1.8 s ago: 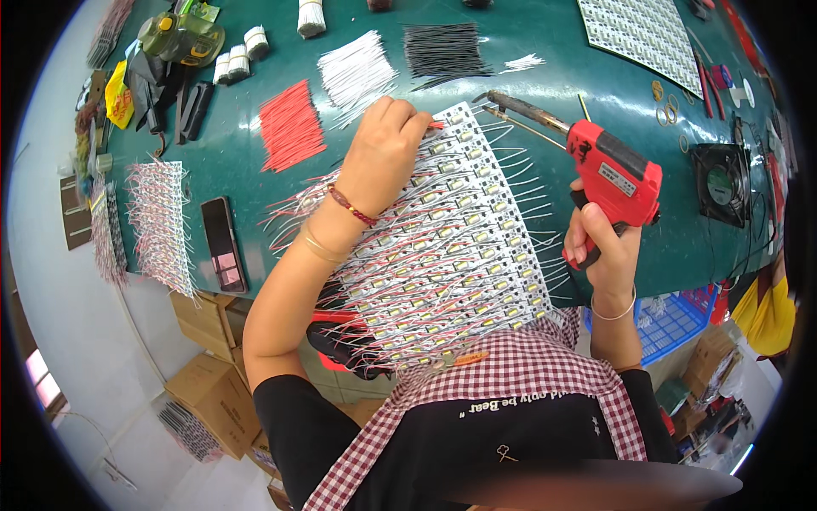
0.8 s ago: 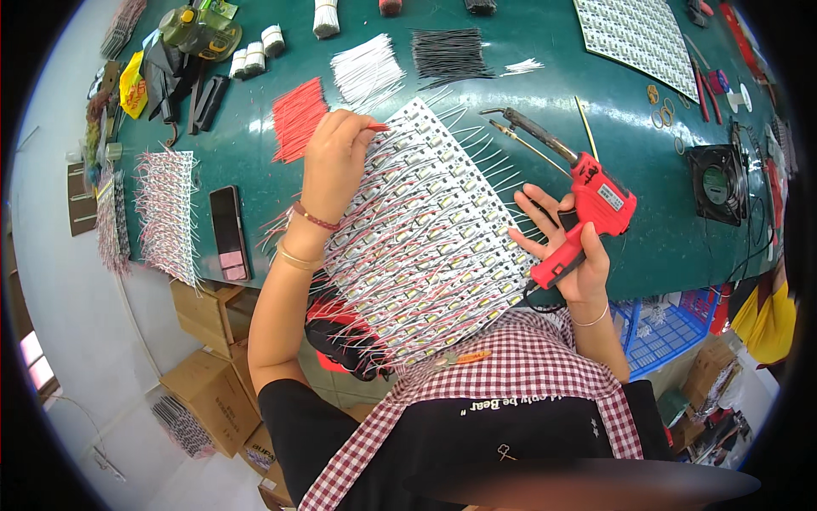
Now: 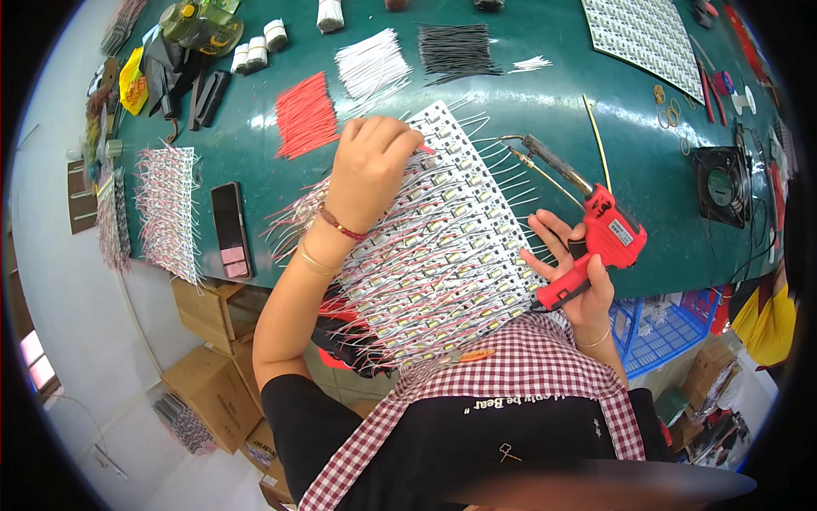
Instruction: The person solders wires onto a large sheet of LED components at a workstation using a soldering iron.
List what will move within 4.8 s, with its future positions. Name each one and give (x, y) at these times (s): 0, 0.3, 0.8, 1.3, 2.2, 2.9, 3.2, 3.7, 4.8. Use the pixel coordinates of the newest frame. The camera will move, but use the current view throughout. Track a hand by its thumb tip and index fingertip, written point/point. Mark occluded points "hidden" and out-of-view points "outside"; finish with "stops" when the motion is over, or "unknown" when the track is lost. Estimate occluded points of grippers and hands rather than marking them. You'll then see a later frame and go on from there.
red soldering gun: (605, 227) (609, 195) (544, 163) (542, 175) (565, 189) (558, 196) (555, 197) (583, 199) (577, 219)
small bunch of red wires: (424, 149) (424, 132) (424, 135) (425, 136) (434, 149) (439, 151) (439, 152) (438, 150) (447, 164)
left hand: (402, 145)/(413, 137) (399, 139)/(417, 127) (403, 143)/(420, 124) (408, 142)/(421, 128) (416, 155)/(428, 139) (417, 158)/(434, 140) (418, 158)/(433, 139) (424, 155)/(427, 144) (434, 173)/(440, 156)
right hand: (600, 256)/(572, 233) (609, 228)/(580, 202) (530, 200)/(536, 192) (523, 218)/(531, 202) (550, 223)/(550, 204) (533, 239)/(540, 215) (532, 239)/(540, 212) (560, 233)/(557, 208) (558, 253)/(556, 228)

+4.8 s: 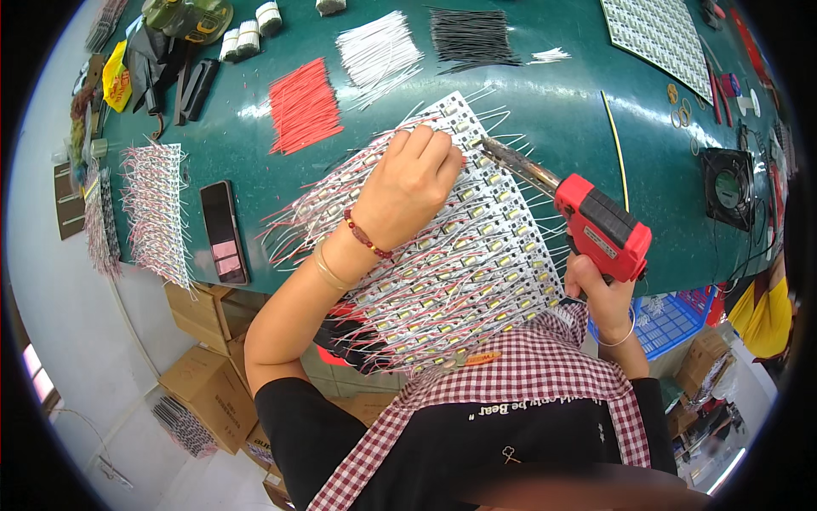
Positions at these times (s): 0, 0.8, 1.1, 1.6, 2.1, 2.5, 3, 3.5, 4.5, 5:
red soldering gun: (595, 222) (589, 219) (612, 225) (597, 238) (587, 242) (599, 242) (599, 258) (594, 259) (603, 266) (613, 275)
small bunch of red wires: (462, 161) (462, 162) (462, 161) (472, 178) (471, 176) (472, 176) (482, 195) (483, 192) (482, 191) (459, 189)
left hand: (447, 170)/(455, 153) (443, 171)/(454, 153) (446, 168)/(455, 151) (458, 187)/(463, 172) (458, 187)/(469, 167) (456, 186)/(466, 168) (469, 205)/(471, 194) (467, 205)/(481, 187) (471, 201)/(475, 190) (439, 197)/(448, 187)
right hand: (575, 257)/(573, 230) (560, 256)/(566, 244) (587, 260)/(582, 229) (575, 273)/(572, 254) (559, 282)/(564, 260) (574, 277)/(573, 250) (575, 292)/(574, 280) (567, 296)/(569, 283) (570, 302)/(570, 288) (583, 307)/(585, 269)

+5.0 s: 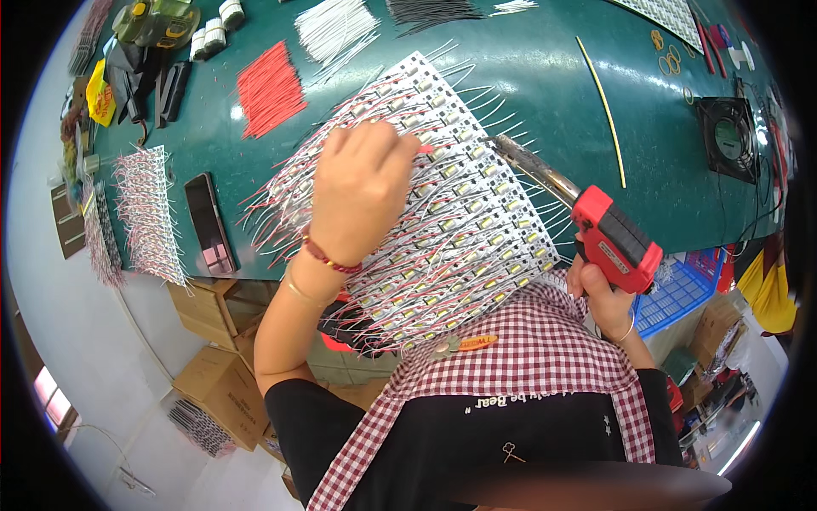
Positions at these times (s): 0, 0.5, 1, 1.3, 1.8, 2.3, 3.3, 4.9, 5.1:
red soldering gun: (610, 234) (596, 240) (587, 247) (595, 247) (599, 249) (597, 257) (581, 268) (590, 280) (584, 280)
small bunch of red wires: (425, 149) (465, 169) (466, 170) (458, 169) (443, 168) (474, 185) (475, 185) (482, 197) (482, 196)
left hand: (405, 160)/(413, 148) (442, 180)/(461, 164) (452, 181)/(461, 164) unknown
right hand: (579, 271)/(579, 229) (572, 278)/(569, 240) (559, 281)/(559, 264) (564, 283)/(565, 268) (569, 283)/(569, 260) (571, 293)/(570, 254) (557, 292)/(560, 274) (557, 307)/(557, 295) (557, 305)/(556, 294)

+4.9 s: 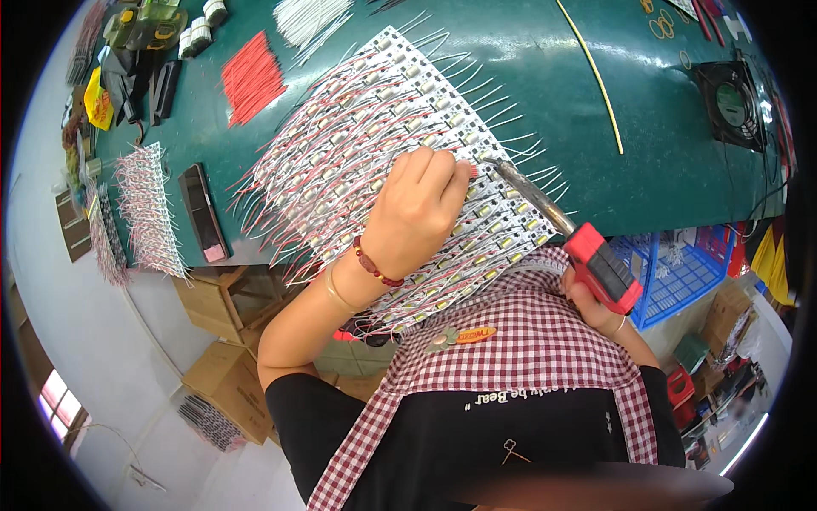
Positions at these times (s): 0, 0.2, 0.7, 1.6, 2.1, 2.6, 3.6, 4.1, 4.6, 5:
red soldering gun: (596, 261) (590, 261) (594, 256) (598, 265) (590, 267) (594, 268) (587, 276) (598, 277) (594, 287) (589, 284)
small bunch of red wires: (472, 171) (472, 170) (475, 175) (479, 185) (477, 181) (477, 180) (484, 194) (483, 193) (489, 204) (490, 201)

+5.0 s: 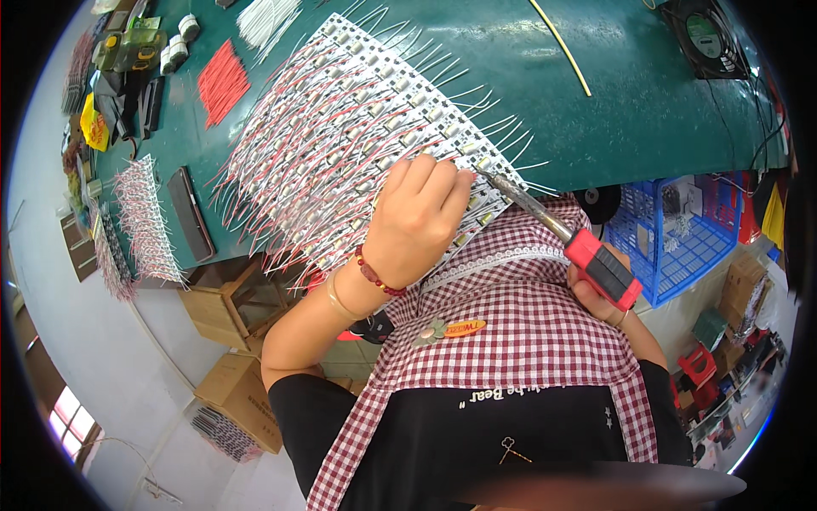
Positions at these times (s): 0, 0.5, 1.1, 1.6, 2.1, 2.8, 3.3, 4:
small bunch of red wires: (472, 176) (470, 176) (477, 187) (477, 184) (475, 183) (453, 184) (483, 197) (480, 192)
left hand: (456, 196)/(464, 175) (459, 191)/(462, 178) (459, 210)/(468, 186) (465, 201)/(467, 184) (461, 201)/(463, 184) (432, 195)/(447, 182) (463, 215)/(477, 195) (460, 205)/(477, 192)
right hand: (571, 286)/(571, 263) (572, 276)/(573, 266) (573, 286)/(575, 274) (572, 284)/(572, 273) (572, 280)/(572, 267) (574, 278)/(576, 271) (574, 289)/(576, 281) (570, 287)/(572, 275)

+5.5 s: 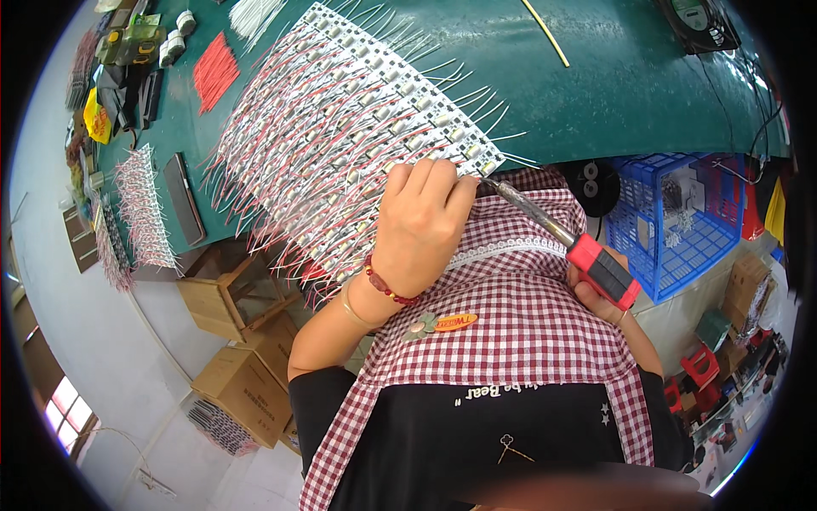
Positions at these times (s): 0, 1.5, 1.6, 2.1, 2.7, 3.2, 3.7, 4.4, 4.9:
red soldering gun: (597, 264) (605, 267) (606, 266) (611, 267) (653, 216) (683, 159) (660, 83) (670, 79) (686, 92)
small bunch of red wires: (476, 181) (477, 176) (477, 175) (478, 175) (418, 194) (215, 46) hidden hidden hidden
left hand: (459, 200)/(467, 182) (459, 184)/(469, 181) (458, 184)/(470, 180) (458, 186)/(471, 179) (398, 204)/(409, 196) (217, 52)/(209, 63) (340, 163)/(302, 116) (281, 77)/(272, 78) (261, 22)/(255, 28)
right hand: (570, 281)/(571, 269) (577, 279)/(576, 273) (576, 281)/(578, 274) (577, 290)/(581, 284) (641, 252)/(617, 210) (675, 193)/(639, 153) (669, 112)/(627, 87) (677, 105)/(636, 79) (689, 118)/(655, 89)

